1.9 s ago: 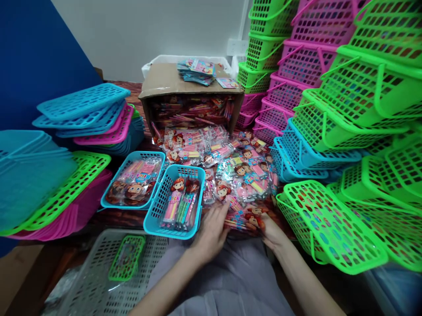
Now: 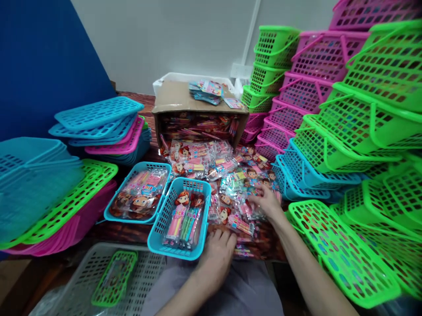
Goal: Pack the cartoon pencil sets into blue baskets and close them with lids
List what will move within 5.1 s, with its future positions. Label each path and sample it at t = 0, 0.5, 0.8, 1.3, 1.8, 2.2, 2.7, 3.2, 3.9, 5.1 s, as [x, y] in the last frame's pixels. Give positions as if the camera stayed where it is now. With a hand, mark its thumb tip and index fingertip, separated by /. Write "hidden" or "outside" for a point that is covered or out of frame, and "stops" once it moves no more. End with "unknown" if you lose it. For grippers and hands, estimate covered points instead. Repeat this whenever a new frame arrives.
bunch of cartoon pencil packs: [242, 247] [242, 252] [241, 251] [240, 255] [238, 254] [241, 254] [240, 253] [245, 249] [243, 248] [242, 248]
cartoon pencil pack: [215, 204] [215, 204] [215, 204] [215, 204] [215, 204] [217, 208] [217, 209] [242, 224] hidden hidden
left hand: [230, 249]/[234, 238] [230, 253]/[236, 242] [230, 253]/[236, 242] [230, 254]/[237, 243] [229, 254]/[234, 246] [228, 255]/[235, 244] [229, 253]/[235, 242] [235, 255]/[242, 246] [231, 248]/[239, 239] [232, 251]/[239, 236]
right hand: [247, 196]/[251, 189] [246, 202]/[251, 201] [261, 193]/[267, 181] [240, 215]/[237, 213] [231, 222]/[227, 213] [214, 196]/[218, 196] [215, 200]/[217, 197] [247, 224]/[243, 214] [258, 182]/[251, 183] [260, 171]/[256, 168]

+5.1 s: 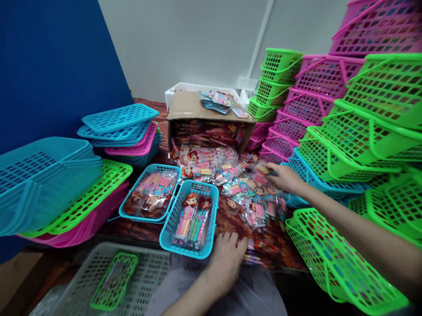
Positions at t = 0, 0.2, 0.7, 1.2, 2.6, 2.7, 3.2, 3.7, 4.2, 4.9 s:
blue plastic basket with pencil sets: [190, 219] [190, 219] [190, 219] [190, 219] [190, 219] [190, 219] [190, 219] [202, 221] [223, 217] [223, 217]
bunch of cartoon pencil packs: [248, 252] [249, 253] [247, 251] [243, 250] [153, 192] [146, 192] [146, 194] [156, 185] [153, 188] [155, 190]
left hand: [239, 254]/[246, 240] [239, 254]/[245, 241] [230, 257]/[244, 231] [233, 256]/[241, 222] [116, 208]/[125, 197] [112, 212]/[117, 199] [140, 207]/[134, 188] [148, 205]/[148, 186] [151, 202]/[151, 188] [146, 189]/[149, 185]
right hand: [266, 178]/[262, 174] [259, 187]/[256, 183] [238, 230]/[230, 221] [250, 255]/[235, 231] [151, 201]/[139, 196] [149, 200]/[139, 197] [159, 184]/[132, 173] [223, 202]/[215, 183] [176, 203]/[162, 193] [165, 201]/[158, 195]

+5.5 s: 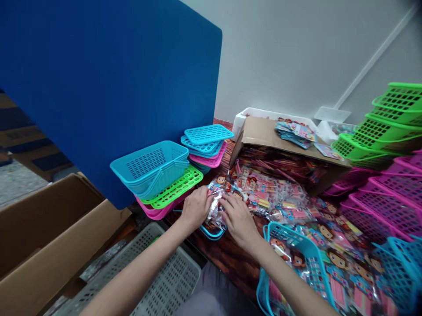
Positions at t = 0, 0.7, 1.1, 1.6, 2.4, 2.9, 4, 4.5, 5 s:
blue perforated lid: [209, 133] [209, 133] [209, 133] [209, 133] [208, 133] [208, 128] [230, 192] [225, 201] [215, 215]
bunch of cartoon pencil packs: [217, 204] [218, 209] [219, 214] [220, 218] [222, 211] [221, 210] [215, 220] [216, 227] hidden
left hand: [213, 196]/[211, 193] [217, 200]/[223, 188] [217, 213]/[222, 198] [209, 213]/[215, 198] [225, 221]/[222, 201] [226, 221]/[223, 198] [228, 212]/[229, 201] [210, 214]/[216, 211] [189, 214]/[192, 210]
right hand: [222, 212]/[218, 202] [223, 212]/[216, 197] [223, 224]/[216, 208] [230, 217]/[221, 207] [214, 147]/[210, 143] [208, 139]/[206, 141] [250, 206]/[244, 206] [244, 221]/[234, 217] [230, 219]/[222, 222]

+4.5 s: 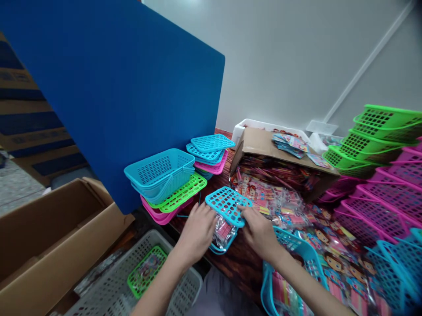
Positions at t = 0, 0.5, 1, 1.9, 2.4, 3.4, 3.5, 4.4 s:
blue perforated lid: [229, 205] [219, 220] [218, 220] [222, 221] [223, 222] [223, 220] [223, 220] [226, 221]
left hand: [217, 218]/[222, 214] [195, 218]/[198, 215] [194, 216]/[196, 218] [200, 214]/[202, 209] [208, 204]/[208, 208] [207, 202]/[206, 207] [207, 202]/[207, 207] [211, 207]/[211, 208]
right hand: [247, 225]/[238, 221] [234, 223]/[227, 226] [221, 190]/[221, 189] [219, 186]/[219, 193] [221, 185]/[221, 190] [260, 259]/[239, 240] [259, 256]/[239, 243] [246, 206]/[245, 207]

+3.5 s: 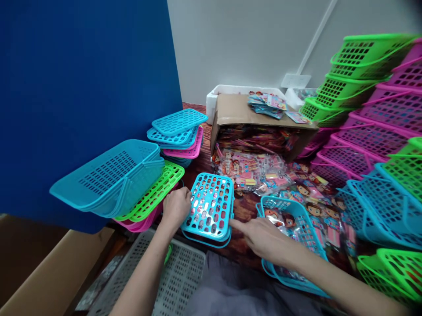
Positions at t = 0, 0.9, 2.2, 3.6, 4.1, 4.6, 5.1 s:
blue perforated lid: [209, 205] [213, 205] [209, 206] [214, 210] stops
left hand: [188, 193]/[189, 198] [192, 197]/[193, 197] [201, 170]/[199, 174] [217, 185]/[216, 173] [222, 190]/[222, 178] [222, 190]/[222, 180] [225, 192]/[224, 185]
right hand: [249, 232]/[228, 224] [231, 184]/[229, 186] [224, 183]/[218, 176] [231, 197]/[229, 183] [233, 194]/[233, 179] [244, 227]/[227, 215] [236, 233]/[226, 209]

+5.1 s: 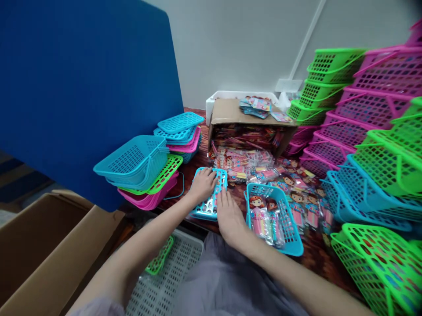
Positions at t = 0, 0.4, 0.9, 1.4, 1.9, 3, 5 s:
blue plastic basket with pencil sets: [208, 197] [207, 197] [208, 195] [212, 197] [206, 197] [205, 194] outside
blue perforated lid: [208, 193] [208, 192] [208, 191] [212, 193] [206, 194] [205, 190] outside
left hand: [217, 179]/[217, 174] [227, 185]/[217, 176] [224, 185]/[218, 176] [207, 180]/[207, 176] [193, 203]/[188, 217] [203, 208]/[201, 220] outside
right hand: [224, 210]/[217, 193] [226, 199]/[224, 205] [226, 196]/[225, 203] [229, 199]/[227, 204] [219, 208]/[221, 220] [212, 209]/[209, 219] outside

